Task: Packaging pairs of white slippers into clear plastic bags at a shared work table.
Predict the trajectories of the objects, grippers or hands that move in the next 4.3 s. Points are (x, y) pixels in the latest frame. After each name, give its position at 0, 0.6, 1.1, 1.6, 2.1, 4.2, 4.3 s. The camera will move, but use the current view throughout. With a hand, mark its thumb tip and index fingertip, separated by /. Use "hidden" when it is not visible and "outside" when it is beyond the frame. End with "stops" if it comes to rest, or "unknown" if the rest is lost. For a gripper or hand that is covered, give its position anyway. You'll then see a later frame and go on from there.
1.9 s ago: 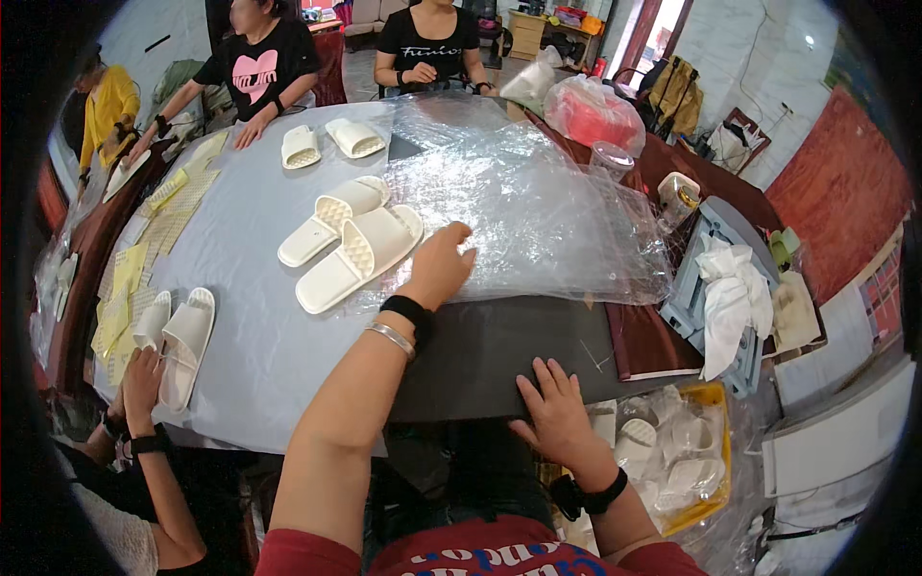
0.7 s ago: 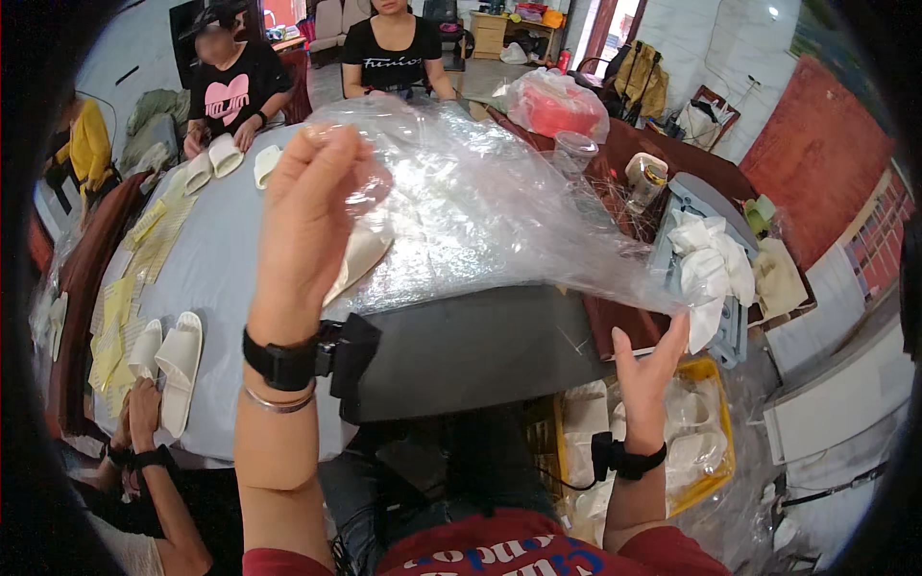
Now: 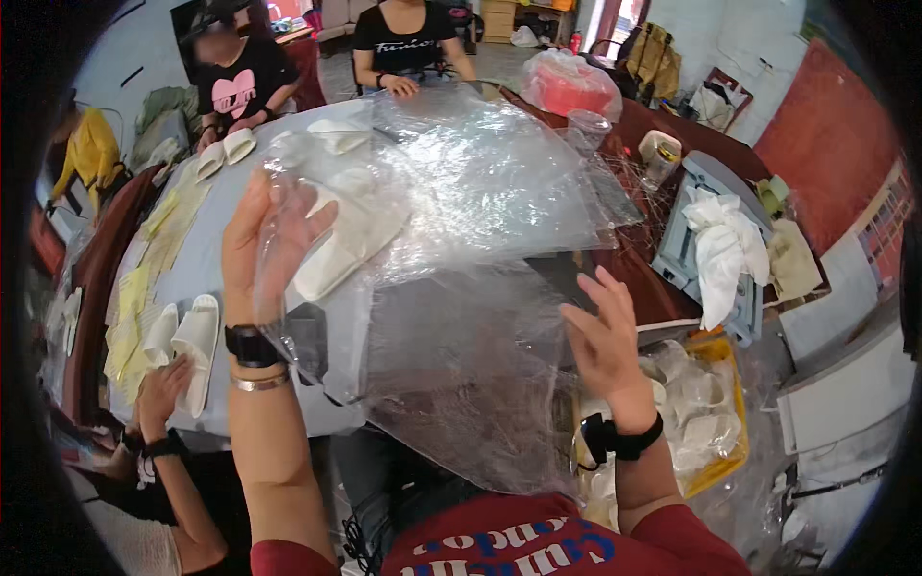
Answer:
clear plastic bag: (432, 331) (544, 231) (593, 232) (532, 244) (481, 231) (486, 304) (486, 304)
pair of white slippers: (346, 230) (346, 230) (376, 209) (359, 191) (394, 395) (497, 291) (496, 291)
left hand: (251, 190)/(260, 181) (323, 187)/(322, 181) (358, 212)/(347, 204) (330, 193)/(331, 190) (353, 394)/(352, 372) (266, 474)/(249, 419) (243, 490)/(227, 434)
right hand: (576, 327)/(571, 303) (719, 279)/(717, 267) (736, 286)/(737, 284) (615, 294)/(618, 287) (515, 275)/(510, 250) (448, 387)/(426, 365) (448, 388)/(430, 370)

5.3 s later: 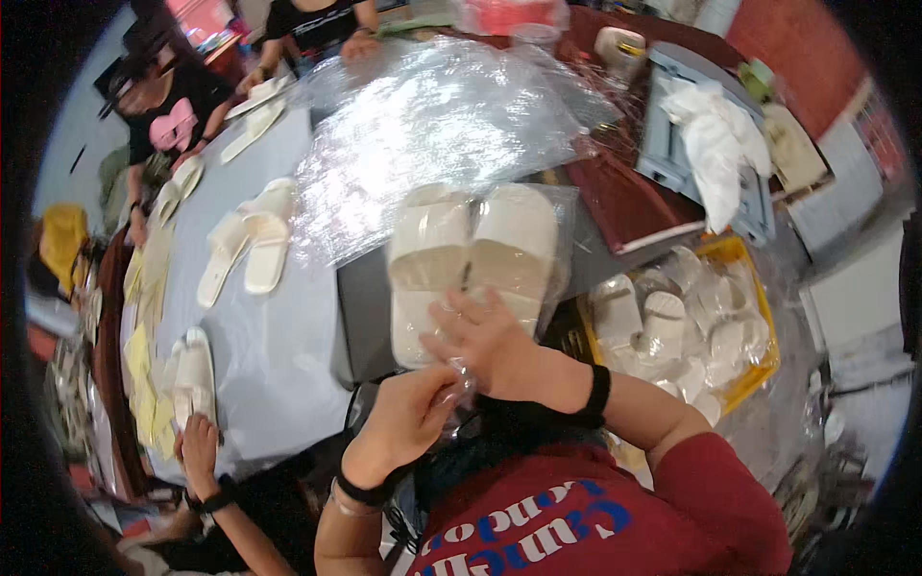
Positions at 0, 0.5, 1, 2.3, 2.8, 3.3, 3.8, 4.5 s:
clear plastic bag: (478, 281) (577, 245) (785, 302) hidden hidden hidden hidden hidden
pair of white slippers: (473, 274) (566, 197) (790, 286) hidden hidden hidden hidden hidden
clear plastic bag: hidden hidden hidden (413, 144) (415, 146) (396, 130) (372, 139) (396, 226)
left hand: (458, 399)/(458, 387) (300, 380)/(315, 365) (355, 339)/(365, 331) (392, 326)/(396, 314) (405, 333)/(401, 317) (413, 329)/(408, 314) (410, 325)/(405, 315) (365, 325)/(368, 309)
right hand: (454, 369)/(428, 335) (587, 228)/(605, 177) (773, 319)/(800, 301) (432, 190)/(437, 164) (429, 179)/(437, 178) (430, 189)/(424, 160) (435, 155)/(439, 150) (477, 345)/(449, 332)

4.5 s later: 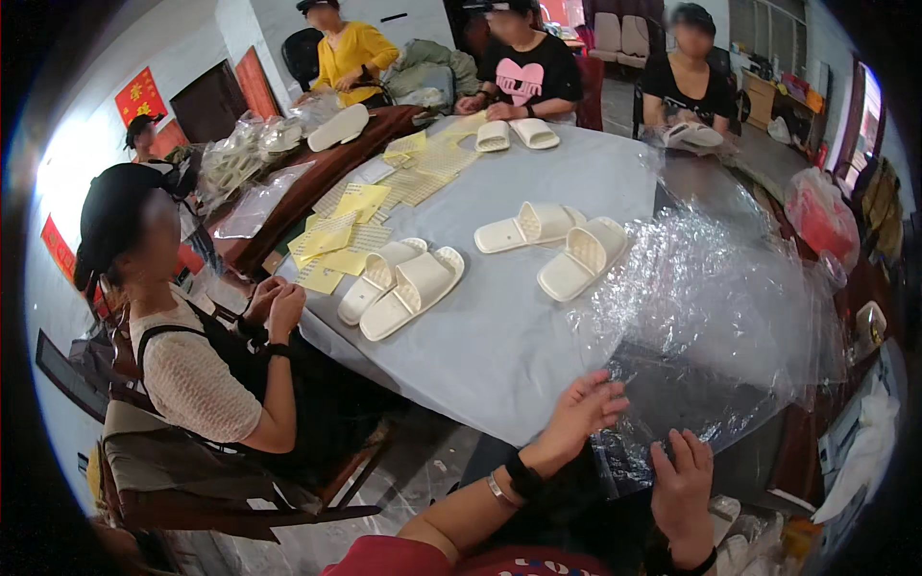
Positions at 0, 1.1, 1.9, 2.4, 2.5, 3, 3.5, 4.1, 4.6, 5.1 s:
clear plastic bag: (699, 353) (683, 408) (706, 366) (689, 393) (678, 391) (688, 394) (664, 389) (671, 389) stops
pair of white slippers: (556, 243) (556, 243) (556, 243) (556, 243) (556, 243) (556, 243) (556, 243) (553, 242) (566, 236) (565, 190)
left hand: (607, 389)/(610, 377) (626, 434)/(624, 442) (637, 371)/(619, 309) (683, 440)/(694, 431) (677, 464)/(683, 456) (665, 477)/(671, 472) (464, 489)/(502, 409) (536, 232)/(515, 215) (568, 225)/(545, 205) (561, 195)/(544, 168)
right hand: (660, 471)/(656, 447) (607, 468)/(641, 425) (693, 510)/(690, 505) (635, 530)/(638, 514) (669, 517)/(685, 491) (686, 484)/(692, 466) (681, 451)/(685, 443) stops

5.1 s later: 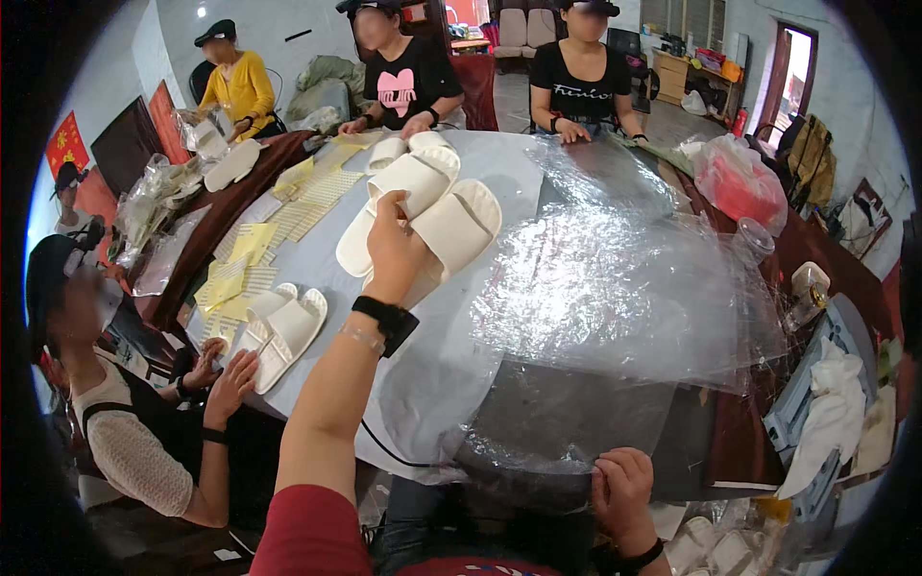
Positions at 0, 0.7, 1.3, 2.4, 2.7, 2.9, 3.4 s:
clear plastic bag: (569, 410) (558, 413) (553, 412) (517, 437) (518, 435) (519, 432) (509, 398)
pair of white slippers: (421, 216) (398, 380) (449, 441) (533, 400) (535, 402) (529, 406) (534, 375)
left hand: (424, 219)/(402, 193) (369, 404)/(335, 357) (438, 458)/(448, 438) (487, 458)/(493, 423) (415, 448)/(412, 437) (376, 417)/(376, 415) (359, 383)/(362, 375)
right hand: (594, 472)/(599, 463) (576, 448)/(576, 440) (526, 472)/(525, 469) (564, 470)/(576, 458) (576, 417)/(576, 388) (555, 400)/(539, 363) (542, 389)/(542, 373)

